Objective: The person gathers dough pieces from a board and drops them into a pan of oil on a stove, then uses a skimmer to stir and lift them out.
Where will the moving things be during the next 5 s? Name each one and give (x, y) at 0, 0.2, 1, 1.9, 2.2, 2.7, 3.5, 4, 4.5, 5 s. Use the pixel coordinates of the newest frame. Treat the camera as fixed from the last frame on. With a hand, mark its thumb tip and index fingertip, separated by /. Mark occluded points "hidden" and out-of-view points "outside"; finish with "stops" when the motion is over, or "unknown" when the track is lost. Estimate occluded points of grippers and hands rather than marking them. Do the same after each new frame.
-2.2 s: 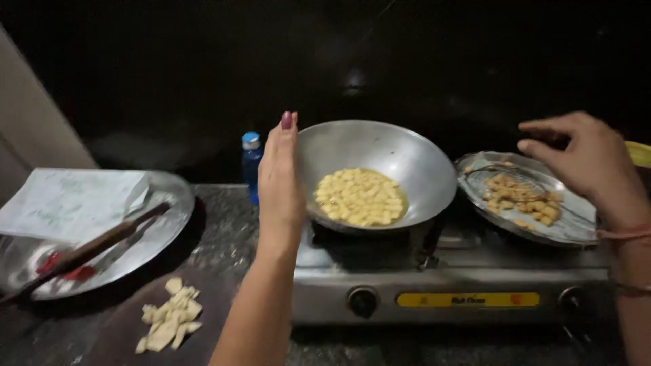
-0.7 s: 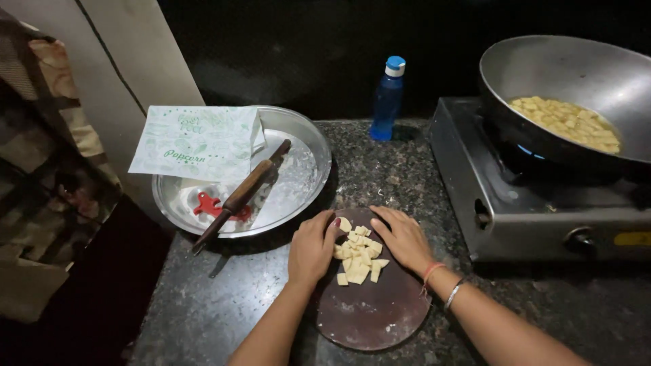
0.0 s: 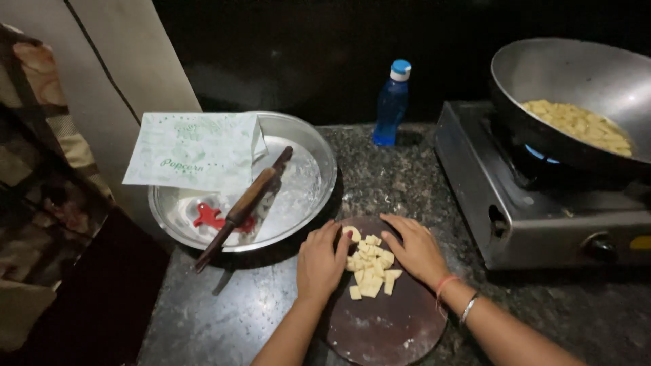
left hand: (347, 233)/(338, 223) (348, 237)/(338, 226) (357, 250)/(344, 235) (355, 247)/(347, 233) (355, 246)/(347, 233) (355, 246)/(346, 233) (358, 253)/(347, 234) stops
right hand: (384, 232)/(384, 214) (384, 236)/(384, 219) (386, 245)/(387, 227) stops

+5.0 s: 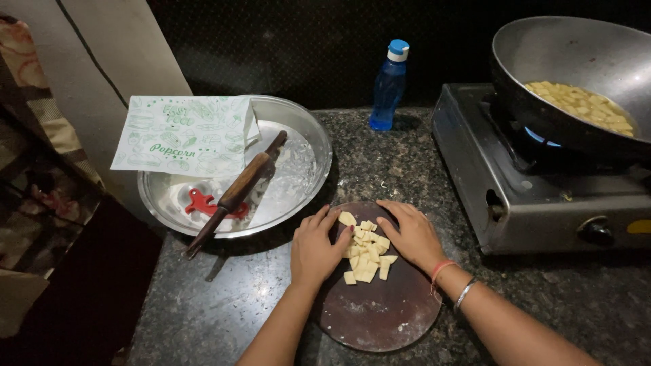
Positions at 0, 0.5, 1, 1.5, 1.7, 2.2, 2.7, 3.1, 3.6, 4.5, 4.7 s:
left hand: (350, 230)/(337, 211) (340, 224)/(335, 209) (336, 223)/(334, 210) (329, 229)/(334, 209) (328, 231)/(334, 209) (337, 225)/(333, 210) (346, 224)/(334, 210) (351, 226)/(335, 211) (354, 230)/(336, 209) (337, 220)/(329, 207) (355, 226)/(332, 210)

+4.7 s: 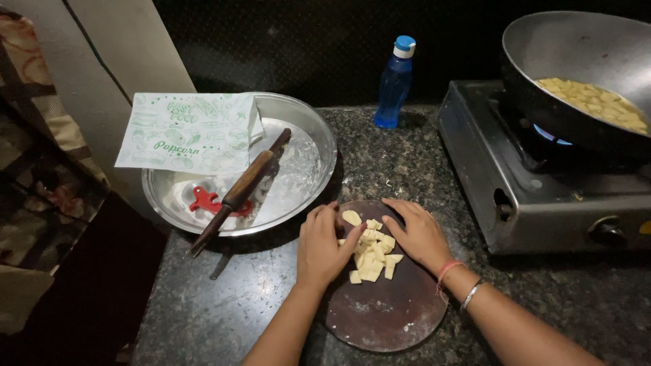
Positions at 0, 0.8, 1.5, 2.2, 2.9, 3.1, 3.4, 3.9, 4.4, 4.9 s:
left hand: (359, 225)/(336, 209) (367, 235)/(348, 221) (350, 209)/(335, 222) (355, 218)/(343, 212) (355, 214)/(345, 218) (353, 215)/(349, 214) (352, 218)/(351, 212) (352, 220)/(351, 217) (353, 219)/(351, 216) (367, 225)/(354, 218)
right hand: (386, 218)/(387, 200) (385, 218)/(386, 201) (385, 219)/(387, 201) (386, 219)/(387, 201) (382, 221)/(384, 202) (370, 232)/(368, 207) (358, 236)/(361, 211) (366, 228)/(367, 218) stops

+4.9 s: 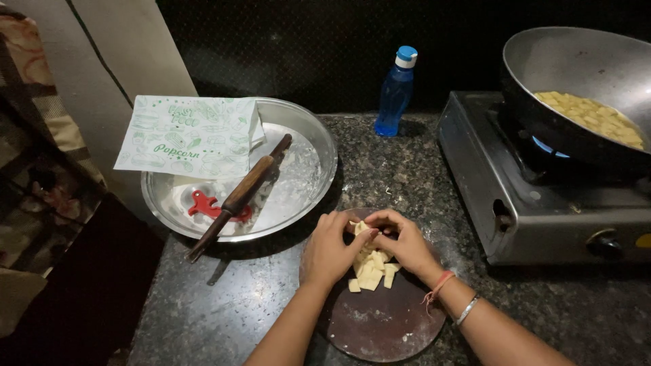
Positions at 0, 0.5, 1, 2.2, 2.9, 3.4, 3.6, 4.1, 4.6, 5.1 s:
left hand: (369, 230)/(355, 223) (359, 227)/(352, 223) (353, 223)/(349, 223) (350, 225)/(347, 226) (354, 232)/(350, 227) (363, 235)/(356, 221) (360, 236)/(359, 221) (360, 232)/(355, 224) stops
right hand: (370, 237)/(368, 221) (369, 237)/(367, 223) (365, 241)/(369, 229) (383, 223)/(377, 219) (367, 241)/(362, 227) (378, 228)/(375, 223) (382, 226)/(375, 224) (373, 236)/(370, 228) (383, 229)/(377, 219) (376, 231)/(368, 225)

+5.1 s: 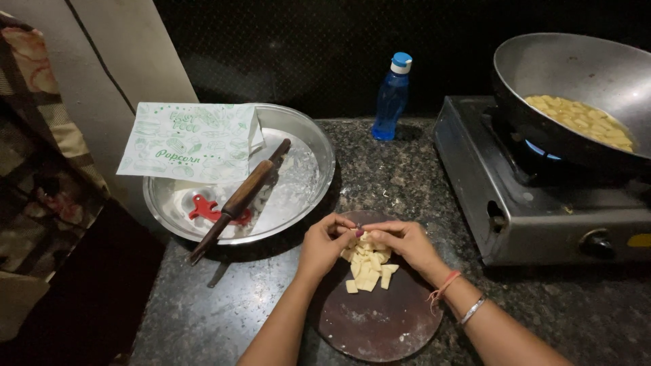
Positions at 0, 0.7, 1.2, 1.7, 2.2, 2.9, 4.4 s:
batch of yellow dough pieces: (579, 121) (579, 121) (579, 121) (579, 121) (579, 121) (579, 121) (603, 111)
left hand: (356, 233)/(352, 229) (374, 201)/(367, 207) (527, 49)/(506, 61) (556, 65)/(539, 38) (532, 83)/(508, 42) (626, 1)/(555, 10) outside/(512, 15)
right hand: (374, 235)/(366, 229) (392, 224)/(380, 211) (542, 120)/(514, 78) (638, 110)/(650, 88) (645, 182)/(646, 172) outside (634, 79)/(608, 77)

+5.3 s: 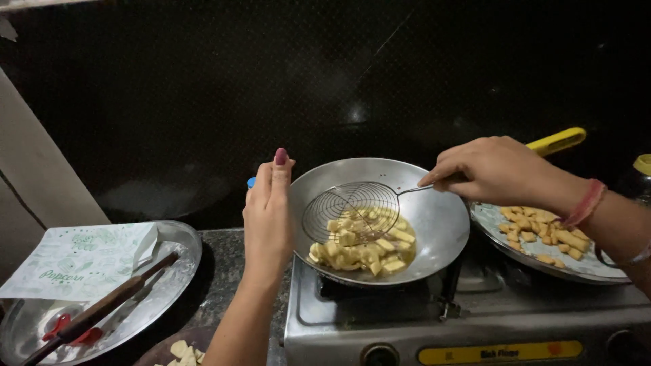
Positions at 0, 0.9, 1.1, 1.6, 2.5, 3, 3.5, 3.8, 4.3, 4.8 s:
wire skimmer with yellow handle: (417, 189) (455, 201) (437, 219) (420, 191) (431, 180) (431, 183) (425, 188) (433, 166) (407, 192) (478, 173)
left hand: (278, 157)/(293, 169) (276, 160)/(293, 172) (277, 161)/(294, 175) (276, 162)/(295, 177) (276, 162)/(297, 179) (277, 162)/(296, 176) (278, 163)/(298, 182) (276, 165)/(295, 176) (277, 165)/(299, 182) (276, 170)/(291, 179)
right hand: (440, 193)/(429, 187) (478, 188)/(470, 191) (455, 210)/(448, 211) (439, 192)/(426, 188) (447, 190)/(436, 180) (443, 192)/(439, 184) (442, 192)/(437, 186) (451, 172)/(447, 170) (422, 192)/(409, 189) (503, 170)/(493, 169)

